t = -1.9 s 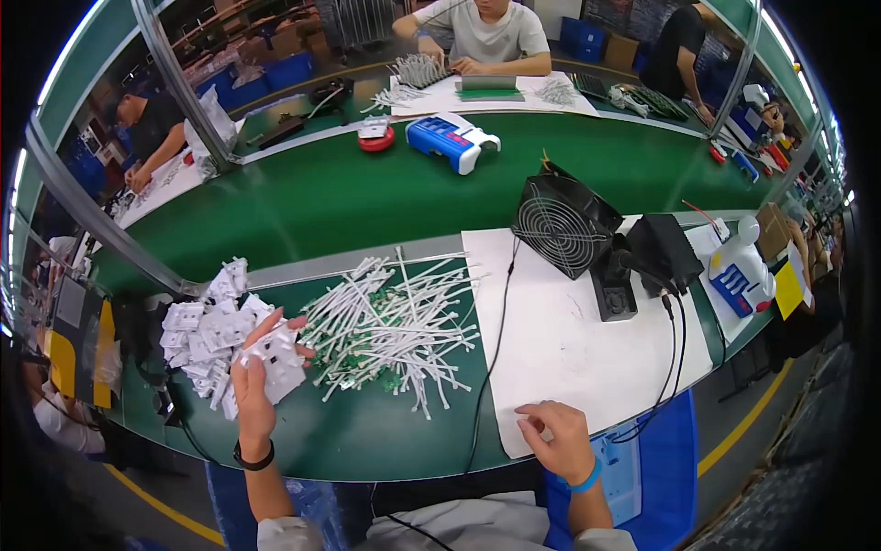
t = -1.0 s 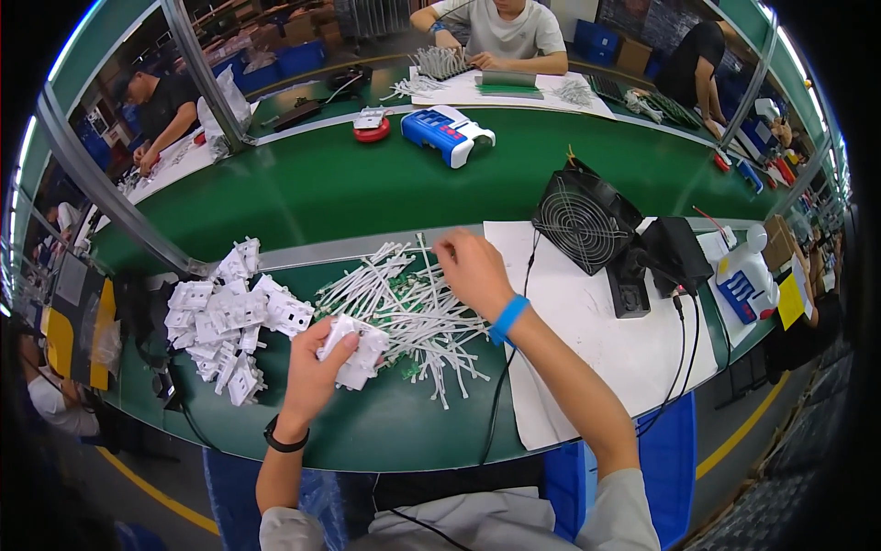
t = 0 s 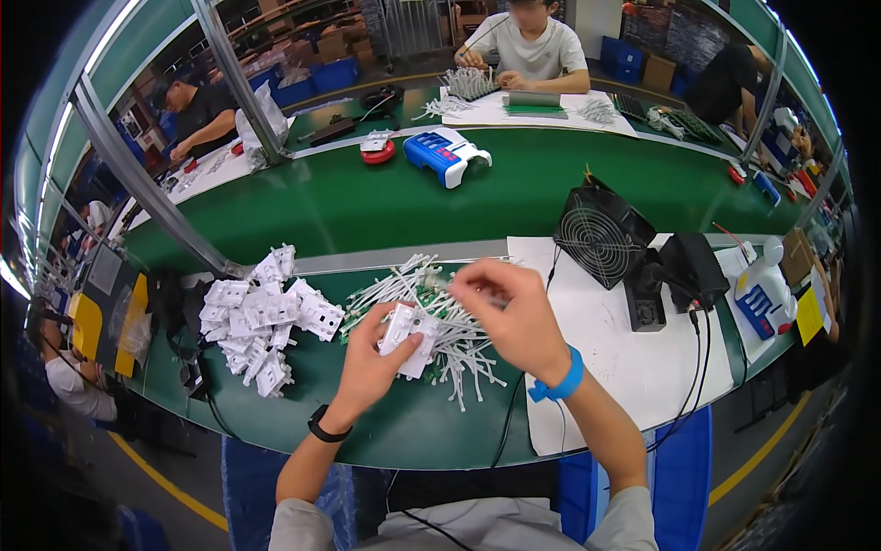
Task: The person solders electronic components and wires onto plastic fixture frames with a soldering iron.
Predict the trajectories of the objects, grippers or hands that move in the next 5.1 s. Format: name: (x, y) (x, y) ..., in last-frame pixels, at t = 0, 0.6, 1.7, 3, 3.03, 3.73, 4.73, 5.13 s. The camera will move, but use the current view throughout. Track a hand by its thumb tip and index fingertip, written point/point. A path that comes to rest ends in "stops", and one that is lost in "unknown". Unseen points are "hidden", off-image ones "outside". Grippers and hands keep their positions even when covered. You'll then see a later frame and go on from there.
white plastic fixture frame: (410, 339) (419, 318) (412, 328) (434, 300) (439, 303) (456, 311) (450, 310) (446, 307)
black soldering iron: (680, 285) (680, 285) (680, 285) (680, 285) (680, 285) (542, 225) (556, 292) (538, 295)
white wire with green circuit board: (447, 285) (450, 305) (450, 342) (447, 286) (451, 289) (469, 302) (464, 307) (459, 303)
left hand: (420, 338)/(412, 306) (436, 316)/(423, 294) (431, 322)/(428, 300) (440, 292)/(431, 274) (444, 296)/(436, 277) (460, 308)/(450, 281) (439, 336)/(457, 299) (432, 332)/(453, 296)
right hand: (454, 291)/(458, 288) (450, 310)/(456, 301) (442, 316)/(444, 320) (512, 265)/(507, 263) (519, 252)/(520, 254) (514, 215)/(522, 219) (563, 281)/(565, 284) (531, 281)/(537, 285)

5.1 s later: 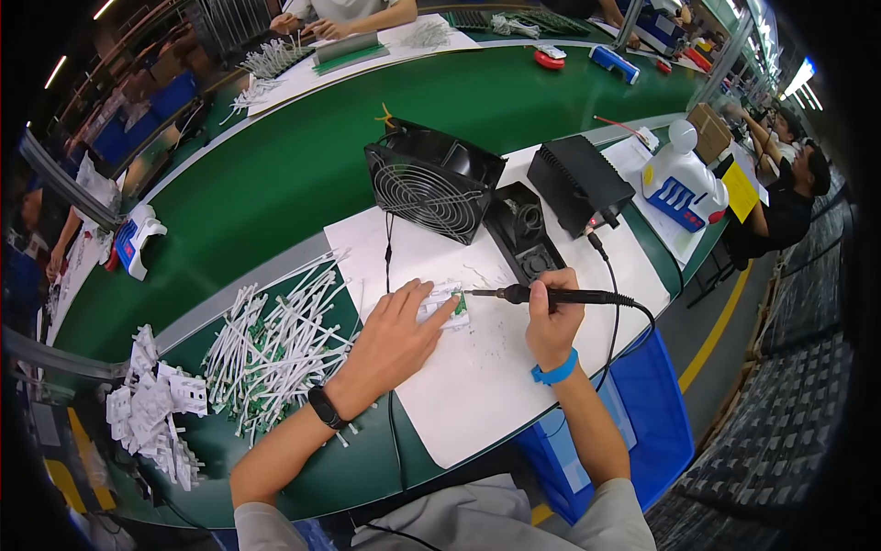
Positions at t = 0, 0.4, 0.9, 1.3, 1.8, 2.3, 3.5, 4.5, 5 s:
white plastic fixture frame: (445, 307) (445, 302) (440, 299) (436, 296) (427, 294) (426, 295) (442, 284) stops
black soldering iron: (537, 295) (534, 292) (530, 293) (534, 289) (532, 300) (531, 301) (513, 293) stops
white wire with green circuit board: (458, 303) (458, 298) (454, 296) (451, 295) (444, 294) (445, 293) (450, 261) stops
right hand: (531, 281)/(536, 285) (529, 278)/(534, 282) (521, 282)/(529, 286) (527, 277)/(534, 282) (516, 290)/(525, 293) (517, 291)/(524, 295) (493, 289)/(509, 285) (505, 284)/(519, 285) (521, 279)/(535, 286)

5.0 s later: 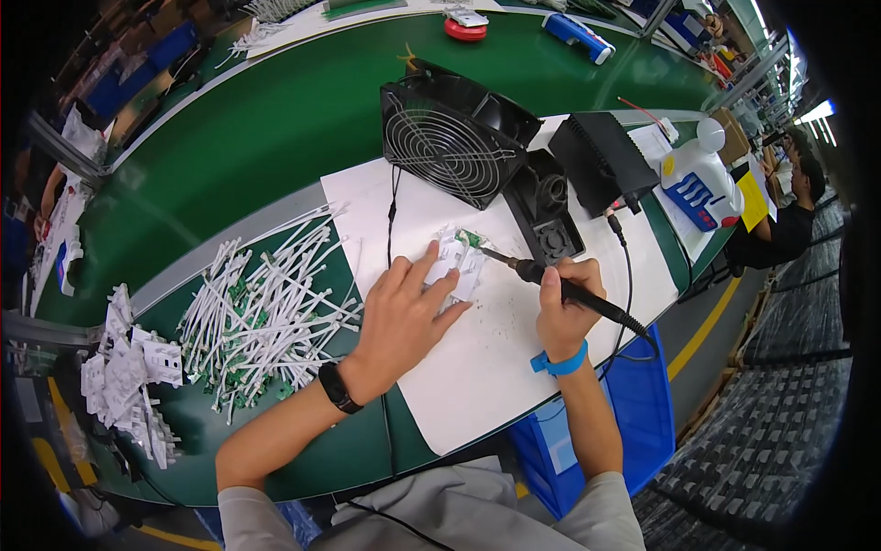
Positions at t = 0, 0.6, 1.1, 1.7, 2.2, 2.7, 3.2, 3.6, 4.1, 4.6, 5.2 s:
white plastic fixture frame: (457, 264) (460, 264) (461, 265) (461, 263) (440, 275) (158, 263) (160, 301) (159, 312) stops
white plastic fixture frame: (118, 310) (118, 310) (118, 310) (118, 310) (118, 310) (118, 310) (118, 310) (118, 302) (119, 293) (96, 286) (149, 329)
black soldering iron: (551, 280) (565, 278) (619, 218) (591, 190) stops
white wire with green circuit board: (469, 238) (470, 238) (472, 240) (472, 239) (448, 247) hidden hidden hidden hidden hidden hidden
left hand: (458, 304)/(451, 274) (458, 304)/(452, 274) (464, 305)/(453, 274) (466, 300)/(457, 272) (449, 305)/(436, 266) (190, 281)/(161, 256) (178, 316)/(165, 303) (128, 285)/(115, 281) (128, 289)/(106, 275) (107, 276)/(80, 269) (176, 342)/(141, 285)
right hand: (543, 265)/(555, 274) (563, 261)/(572, 273) (628, 204)/(625, 215) (570, 180)/(575, 181) (561, 238)/(566, 224) (524, 266)/(517, 265) (525, 268)/(517, 271) (521, 266)/(514, 271) (491, 297)/(484, 299) (243, 339)/(241, 328) (227, 331)/(232, 322)

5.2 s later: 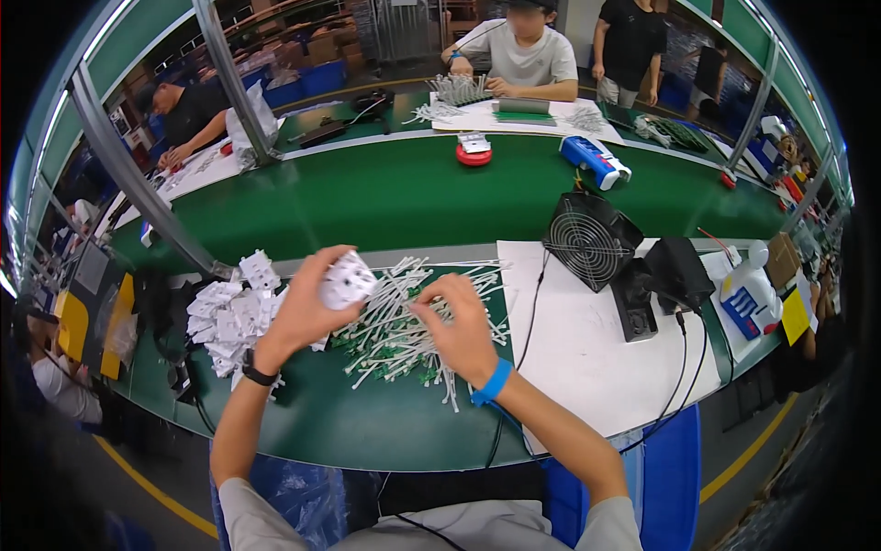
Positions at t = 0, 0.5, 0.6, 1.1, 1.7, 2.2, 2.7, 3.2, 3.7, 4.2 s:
white plastic fixture frame: (348, 280) (422, 307) (425, 309) (454, 322) (526, 278) (564, 314) (578, 342) (579, 340) (571, 340) (570, 339)
black soldering iron: (666, 291) (666, 291) (666, 291) (666, 291) (666, 291) (666, 291) (664, 299) (654, 342) (632, 353) (625, 359)
white wire with green circuit board: (417, 303) (450, 298) (453, 300) (482, 337) (537, 286) (573, 306) (585, 339) (584, 334) (577, 345) (577, 344)
left hand: (357, 302)/(348, 249) (422, 328)/(427, 270) (423, 329)/(429, 272) (459, 341)/(458, 288) (532, 272)/(518, 269) (569, 309)/(558, 305) (581, 340)/(572, 325) (567, 359)/(574, 316) (552, 361)/(578, 336) (553, 361)/(575, 336)
right hand: (415, 309)/(425, 303) (446, 301)/(448, 303) (449, 304)/(451, 305) (469, 311)/(469, 308) (545, 309)/(544, 294) (625, 314)/(623, 312) (653, 285)/(656, 291) (660, 330)/(664, 332) (637, 339)/(641, 343) (628, 345)/(635, 348)

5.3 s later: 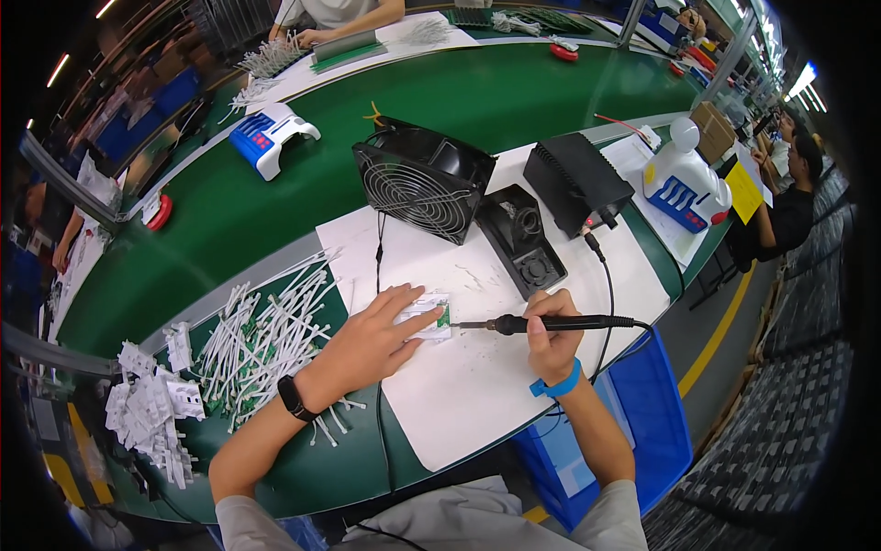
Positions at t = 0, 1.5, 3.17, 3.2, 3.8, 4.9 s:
white plastic fixture frame: (427, 318) (446, 295) (445, 307) (446, 308) (446, 308) (461, 298)
black soldering iron: (527, 324) (552, 294) (531, 307) (531, 308) (538, 306) (575, 224)
white wire with green circuit board: (443, 315) (450, 279) (452, 285) (453, 285) (454, 284) (464, 282)
left hand: (416, 340)/(441, 310) (458, 329)/(443, 292) (453, 347)/(438, 313) (453, 346)/(438, 313) (454, 344)/(441, 312) (466, 339)/(449, 305)
right hand: (524, 316)/(532, 314) (543, 290)/(553, 286) (529, 301)/(539, 302) (530, 301)/(540, 303) (543, 295)/(552, 304) (551, 212)/(554, 211)

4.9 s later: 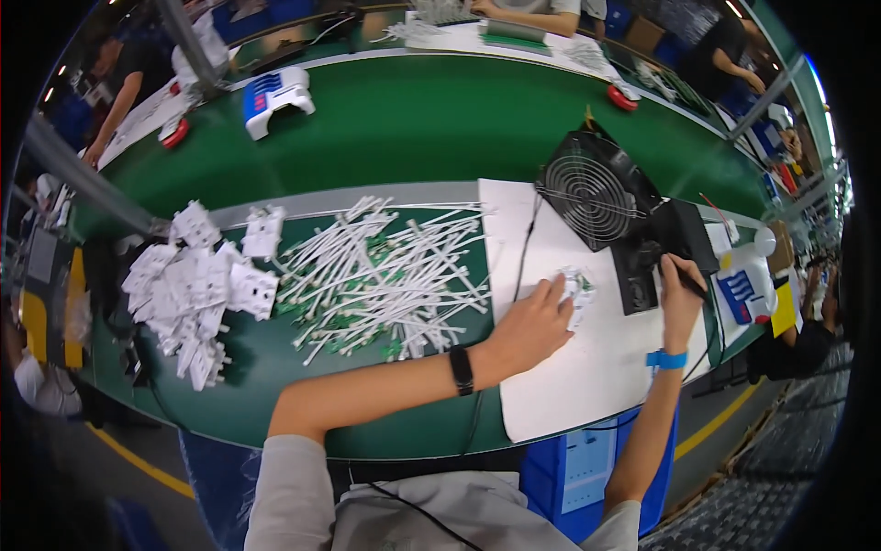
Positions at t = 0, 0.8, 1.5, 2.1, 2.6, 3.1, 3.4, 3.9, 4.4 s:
white plastic fixture frame: (575, 296) (290, 188) (298, 198) (291, 212) stops
white plastic fixture frame: (209, 275) (209, 275) (209, 275) (209, 275) (214, 280) (202, 265) (265, 246) (376, 238) (388, 249)
black soldering iron: (680, 273) (666, 256) stops
white wire with green circuit board: hidden hidden hidden (368, 224) (375, 215) (389, 235) (380, 253) (430, 261) (417, 267)
left hand: (565, 333)/(563, 298) (302, 209)/(281, 183) (309, 221)/(290, 194) (297, 236)/(275, 207) (236, 306)/(208, 259) (237, 281)/(201, 233) (220, 211)/(270, 223) (337, 206)/(367, 207) (355, 220)/(388, 225)
right hand: (664, 256)/(664, 257) (639, 291)/(633, 278) (337, 228)/(348, 218) (371, 205)/(374, 211) (394, 190)/(391, 204) (403, 219)/(411, 227) (377, 269)/(379, 232) (434, 267)/(441, 258) (425, 276)/(434, 269)

